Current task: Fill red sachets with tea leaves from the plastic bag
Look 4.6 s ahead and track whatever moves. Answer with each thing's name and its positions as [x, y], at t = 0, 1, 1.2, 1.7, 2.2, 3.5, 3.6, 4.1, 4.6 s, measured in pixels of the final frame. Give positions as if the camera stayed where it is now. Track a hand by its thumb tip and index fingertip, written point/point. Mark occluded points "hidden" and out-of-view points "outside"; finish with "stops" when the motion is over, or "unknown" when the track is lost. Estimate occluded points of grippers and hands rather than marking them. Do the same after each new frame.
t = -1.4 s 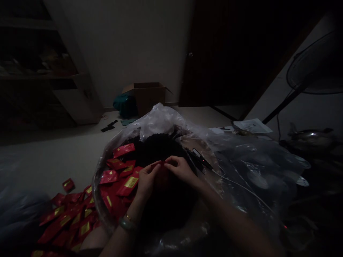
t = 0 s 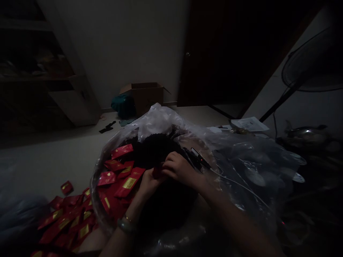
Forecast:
red tea sachet: [158, 174] [161, 179] [161, 180] [162, 180] [160, 177] [162, 184] stops
black handheld heat sealer: [197, 158] [197, 158] [197, 158] [197, 158] hidden [170, 169] stops
left hand: [168, 176]/[166, 173] [161, 168]/[160, 167] [161, 169]/[159, 169] [168, 177]/[168, 171] [169, 176]/[167, 169] [172, 181]/[170, 174] stops

